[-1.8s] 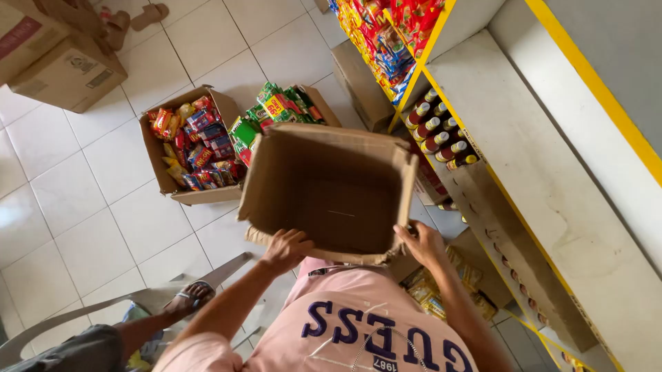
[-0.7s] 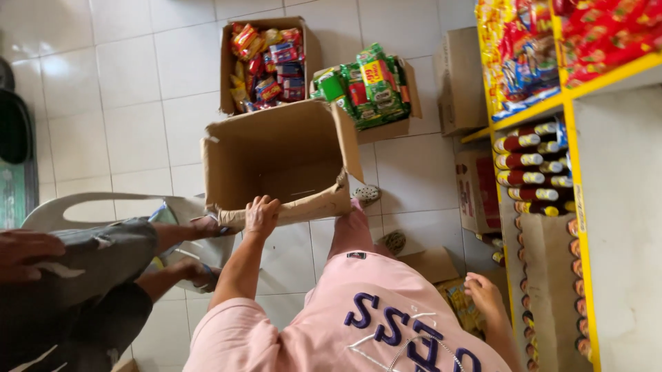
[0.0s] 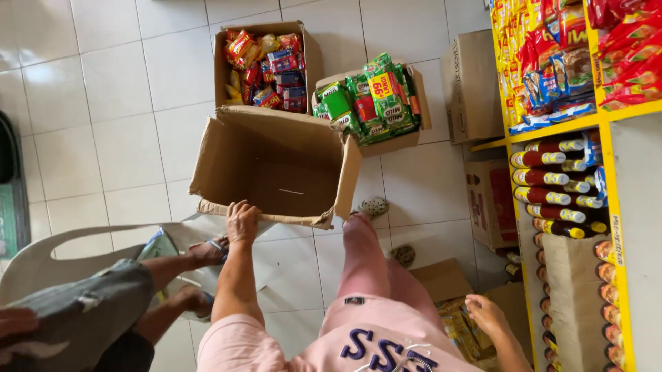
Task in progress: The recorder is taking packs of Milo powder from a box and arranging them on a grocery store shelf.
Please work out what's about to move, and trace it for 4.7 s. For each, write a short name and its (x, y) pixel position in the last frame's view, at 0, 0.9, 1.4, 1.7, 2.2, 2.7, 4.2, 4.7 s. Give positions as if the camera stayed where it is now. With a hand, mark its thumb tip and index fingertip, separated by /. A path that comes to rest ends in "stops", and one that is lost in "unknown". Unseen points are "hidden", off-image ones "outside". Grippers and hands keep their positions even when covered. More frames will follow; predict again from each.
empty cardboard box: (275, 167) (269, 157) (291, 154) stops
cardboard box of Milo packs: (370, 106) (370, 106) (365, 112) (361, 110) (397, 138) (453, 209) (477, 251) (477, 251)
Milo pack with yellow price label: (385, 91) (385, 91) (372, 101) (368, 97) (403, 145) (460, 240) (480, 257) (532, 296)
green Milo pack: (339, 106) (339, 106) (332, 117) (329, 109) (364, 125) (431, 187) (464, 215) (464, 215)
Milo pack with red and yellow label: (364, 105) (364, 105) (357, 113) (352, 110) (384, 144) (445, 217) (475, 241) (475, 241)
left hand: (256, 215)/(259, 213) (318, 159)/(307, 152) (320, 119)/(321, 121) (326, 108)/(333, 112) (362, 116)/(363, 121) (439, 166)/(439, 162) (469, 262)/(471, 249) (530, 320)/(545, 292)
right hand: (466, 300)/(466, 296) (428, 148)/(433, 146) (420, 127)/(431, 117) (422, 129)/(426, 123) (435, 185)/(440, 182) (444, 257)/(443, 262) (474, 262)/(481, 270) (516, 319)/(536, 322)

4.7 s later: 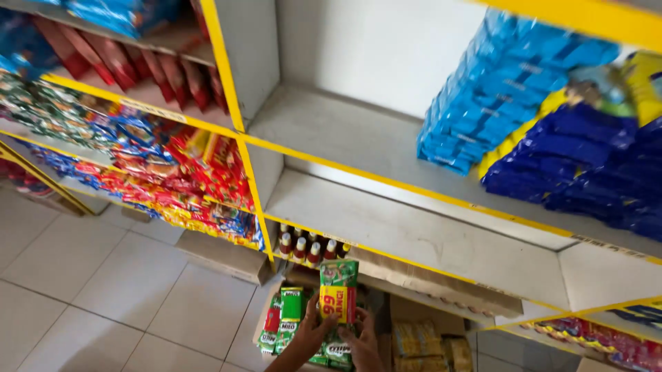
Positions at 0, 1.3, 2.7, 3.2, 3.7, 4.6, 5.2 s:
Milo pack with yellow price label: (337, 298) (389, 115) (392, 121) (373, 124) stops
left hand: (334, 317)/(324, 293) (381, 126)/(364, 104) (391, 133)/(378, 110) (368, 201)/(373, 183) (313, 350)/(314, 342) (296, 350)/(278, 344) (293, 331)/(282, 335)
right hand: (342, 323)/(354, 305) (382, 163)/(390, 134) (387, 161)/(394, 144) (382, 205)/(383, 190) (353, 343)/(349, 339) (318, 309)/(321, 301) (295, 296)/(294, 274)

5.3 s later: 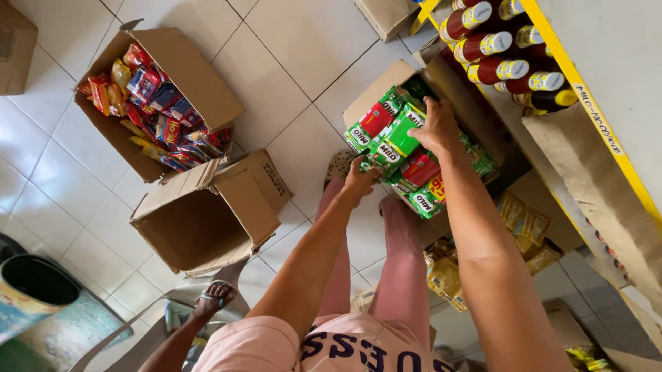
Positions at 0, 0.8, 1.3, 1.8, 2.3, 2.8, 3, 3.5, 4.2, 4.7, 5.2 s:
green Milo pack: (398, 137) (418, 232) (531, 309) outside hidden hidden hidden hidden hidden hidden hidden
left hand: (378, 169)/(363, 157) (408, 204)/(427, 205) (528, 361)/(527, 263) outside unknown
right hand: (409, 130)/(428, 94) (425, 275)/(419, 272) (501, 361)/(579, 346) outside outside unknown

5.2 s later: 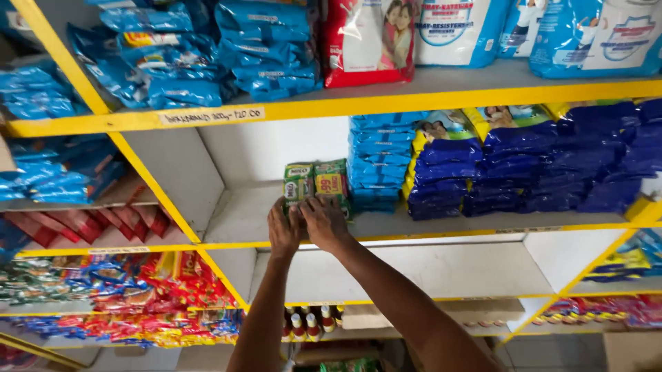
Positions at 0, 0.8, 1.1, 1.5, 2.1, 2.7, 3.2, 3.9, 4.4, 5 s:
green Milo pack: (299, 188) (302, 187) (302, 189) (304, 186) (304, 188) (307, 189) (299, 204) stops
left hand: (295, 209)/(284, 198) (301, 209)/(287, 193) (305, 215)/(285, 196) (307, 215)/(287, 194) (310, 221)/(291, 196) (311, 227)/(293, 205) (320, 349)/(324, 335) outside outside outside
right hand: (306, 218)/(301, 204) (308, 213)/(304, 199) (309, 216)/(305, 201) (309, 214)/(305, 199) (313, 218)/(305, 198) (318, 222)/(310, 200) (345, 339)/(336, 333) outside outside outside/(329, 364)

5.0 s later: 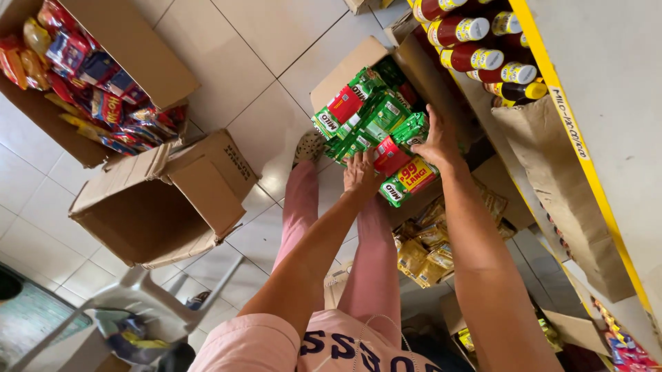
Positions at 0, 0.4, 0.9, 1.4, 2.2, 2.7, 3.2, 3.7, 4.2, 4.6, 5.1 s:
Milo pack with red and yellow label: (395, 150) (401, 148) (410, 177) (449, 290) (552, 370) outside hidden hidden hidden hidden hidden
left hand: (383, 175)/(371, 147) (388, 176)/(376, 145) (395, 193)/(386, 164) (405, 245)/(422, 243) outside unknown
right hand: (412, 147)/(431, 103) (413, 152)/(423, 125) (423, 187)/(436, 158) (439, 327)/(476, 348) outside outside unknown

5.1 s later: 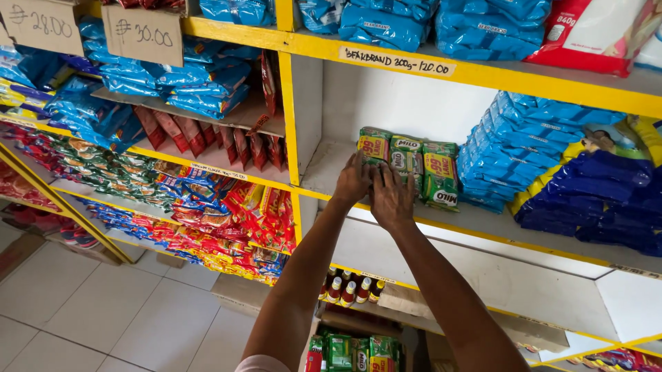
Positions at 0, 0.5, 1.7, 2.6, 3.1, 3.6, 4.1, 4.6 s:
Milo pack with red and yellow label: (373, 153) (369, 152) (353, 187) stops
Milo pack with yellow price label: (382, 360) (382, 360) (382, 360) (382, 360) (394, 349) (401, 357) (409, 356) (423, 361)
left hand: (368, 165)/(360, 149) (367, 165)/(358, 149) outside outside outside outside outside (401, 370)/(408, 319)
right hand: (371, 189)/(375, 167) (378, 198)/(376, 171) outside outside outside/(402, 370) outside outside outside/(413, 342)

